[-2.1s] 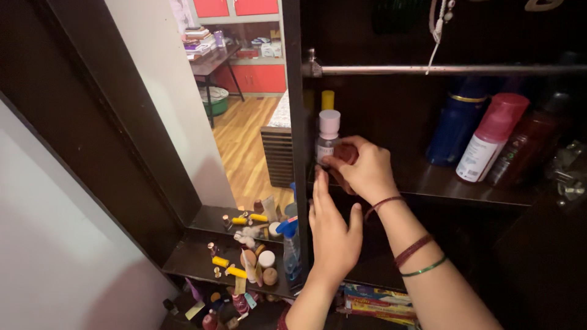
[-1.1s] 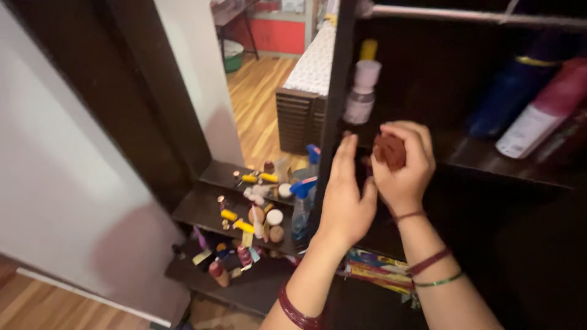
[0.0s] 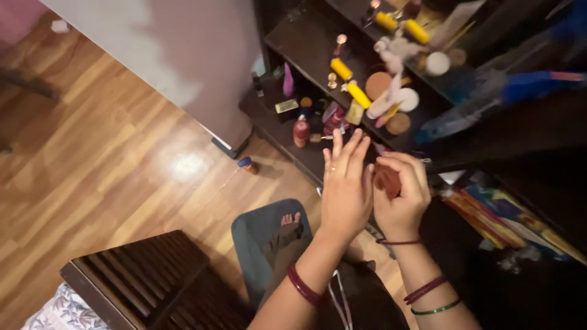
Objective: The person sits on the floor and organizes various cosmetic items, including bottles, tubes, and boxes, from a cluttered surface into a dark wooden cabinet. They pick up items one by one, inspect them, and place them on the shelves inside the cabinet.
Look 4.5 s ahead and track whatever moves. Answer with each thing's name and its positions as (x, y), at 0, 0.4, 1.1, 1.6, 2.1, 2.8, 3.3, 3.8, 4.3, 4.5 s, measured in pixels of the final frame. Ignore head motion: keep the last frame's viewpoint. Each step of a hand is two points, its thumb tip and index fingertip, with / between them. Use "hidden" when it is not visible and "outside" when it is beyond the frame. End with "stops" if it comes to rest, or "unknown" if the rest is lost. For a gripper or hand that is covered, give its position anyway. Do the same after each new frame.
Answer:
brown cleaning cloth: (387, 180) (336, 165) (340, 145) (320, 135) (323, 133) (348, 175) (378, 186) (385, 180) (356, 155) (352, 148)
amber dropper bottle with gold collar: hidden (311, 120) (311, 120) (315, 123) (317, 126) (333, 164) (361, 173) (360, 179) stops
left hand: (371, 168)/(366, 138) (320, 153)/(308, 131) (319, 150)/(306, 125) (307, 145)/(294, 127) (307, 140)/(290, 125) (336, 175)/(333, 154) (360, 177)/(362, 163) (356, 189)/(352, 166) (335, 144)/(338, 122) (324, 110)/(323, 89)
right hand: (374, 168)/(382, 159) (329, 161)/(330, 150) (336, 146)/(338, 130) (313, 138)/(320, 118) (313, 135)/(319, 123) (335, 176)/(340, 168) (380, 180)/(383, 173) (382, 177)/(388, 169) (349, 155)/(351, 147) (346, 148)/(347, 139)

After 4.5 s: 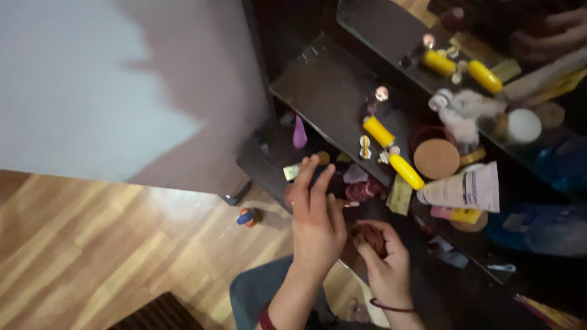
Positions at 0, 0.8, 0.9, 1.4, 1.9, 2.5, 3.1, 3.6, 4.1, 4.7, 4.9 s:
brown cleaning cloth: (367, 240) (393, 243) (424, 257) (513, 305) (471, 310) (430, 315) (400, 311) (395, 319) (388, 317) (415, 312) (433, 313)
blue spray bottle: (541, 229) (541, 229) (541, 229) (541, 229) (529, 278) (369, 278) (351, 307) outside outside (348, 308) (372, 300)
left hand: (329, 198)/(330, 169) (372, 143)/(368, 111) (434, 198)/(444, 176) outside outside outside/(407, 303) outside/(368, 311) outside outside (366, 296)/(359, 278) (387, 284)/(376, 264)
right hand: (359, 240)/(360, 226) (389, 235)/(395, 224) (411, 247)/(419, 237) (494, 282)/(507, 267) (493, 310)/(498, 292) (433, 314)/(440, 286) (420, 296)/(388, 287) (412, 307)/(394, 295) (404, 304)/(388, 296) (419, 309)/(425, 292) (433, 309)/(438, 300)

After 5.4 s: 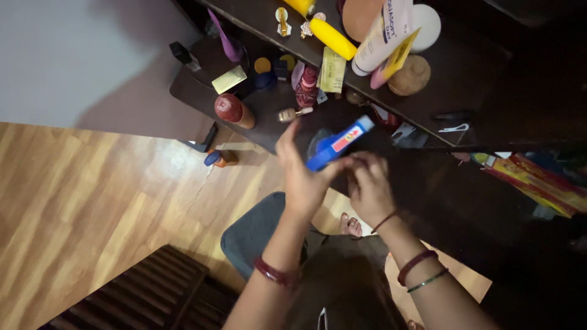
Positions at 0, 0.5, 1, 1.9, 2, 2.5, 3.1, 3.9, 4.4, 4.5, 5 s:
brown cleaning cloth: (353, 174) (351, 173) (376, 199) (394, 235) (397, 233) (405, 222) (404, 223) (376, 220) (377, 221) (378, 224) (374, 228)
blue spray bottle: (327, 149) (314, 149) stops
amber dropper bottle with gold collar: (339, 175) (345, 185) (352, 197) (359, 226) (361, 224) (374, 219) (379, 210) (373, 209) (367, 202) (365, 202) (365, 208)
left hand: (346, 157)/(297, 123) (345, 204)/(326, 187) (354, 210)/(350, 184) (368, 241)/(363, 207) (367, 240)/(362, 206) (377, 234)/(381, 200) (375, 220)/(383, 201) (373, 225)/(369, 200) (349, 202)/(359, 193) (340, 197)/(354, 195) (347, 195)/(370, 214)
right hand: (356, 177)/(348, 162) (353, 176)/(348, 167) (362, 199)/(365, 183) (384, 232)/(382, 220) (384, 230)/(383, 218) (395, 216)/(393, 208) (391, 213)/(393, 205) (386, 223)/(390, 204) (383, 213)/(385, 198) (381, 217)/(384, 200) (384, 216)/(376, 199)

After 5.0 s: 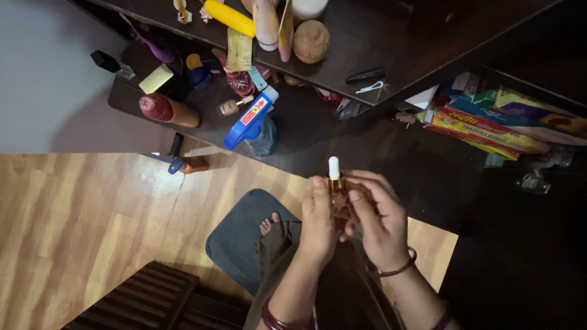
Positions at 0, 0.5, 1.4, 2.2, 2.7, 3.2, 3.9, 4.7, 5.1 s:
brown cleaning cloth: (349, 207) (370, 201) (360, 215) (491, 263) hidden hidden hidden hidden hidden
amber dropper bottle with gold collar: (336, 188) (351, 197) (332, 183) hidden hidden hidden hidden hidden hidden
left hand: (315, 178)/(343, 194) (328, 183)/(335, 191) (334, 174)/(351, 176) outside unknown
right hand: (356, 193)/(347, 178) (369, 190)/(363, 179) (364, 213)/(360, 187) (501, 234)/(463, 202) unknown

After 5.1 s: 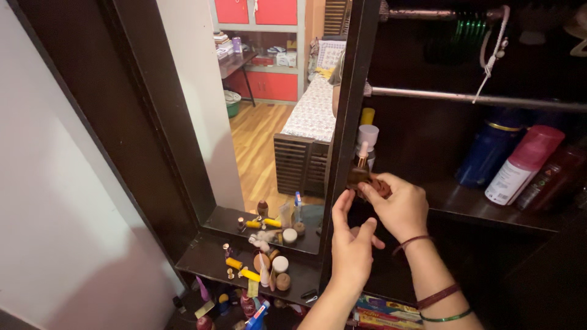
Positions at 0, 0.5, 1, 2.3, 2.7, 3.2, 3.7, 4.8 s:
brown cleaning cloth: (377, 188) (381, 175) (389, 172) (385, 167) (384, 171) (383, 182) (349, 264) (296, 323)
clear bottle with pale pink cap: (366, 145) (367, 146) (370, 150) (382, 144) (386, 145) stops
left hand: (372, 221)/(348, 191) (379, 222)/(358, 190) (377, 221)/(363, 193) (387, 223)/(363, 184) (380, 221)/(367, 179) (373, 226)/(367, 184) (335, 266)/(336, 253) (251, 319)/(251, 307)
right hand: (362, 186)/(372, 178) (373, 182)/(381, 138) (380, 176)/(389, 151) (381, 167)/(387, 164) (381, 169)/(386, 166) (377, 177)/(382, 173) (343, 257)/(341, 246) (292, 321)/(291, 315)

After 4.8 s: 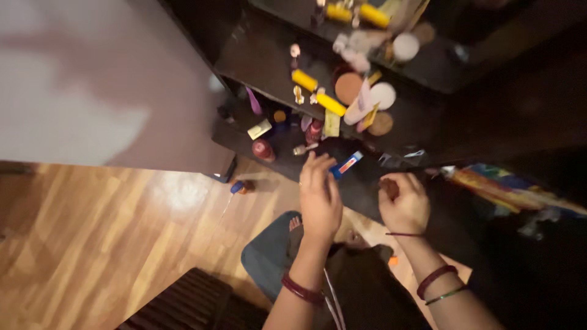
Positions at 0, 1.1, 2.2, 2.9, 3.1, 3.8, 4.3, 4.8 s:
brown cleaning cloth: (390, 189) (382, 190) outside hidden hidden hidden hidden hidden
small beige dropper bottle: (303, 148) (306, 182) outside hidden hidden hidden hidden hidden
left hand: (328, 174)/(331, 158) (309, 187)/(305, 178) outside unknown
right hand: (383, 185)/(384, 177) (378, 178)/(383, 171) outside unknown

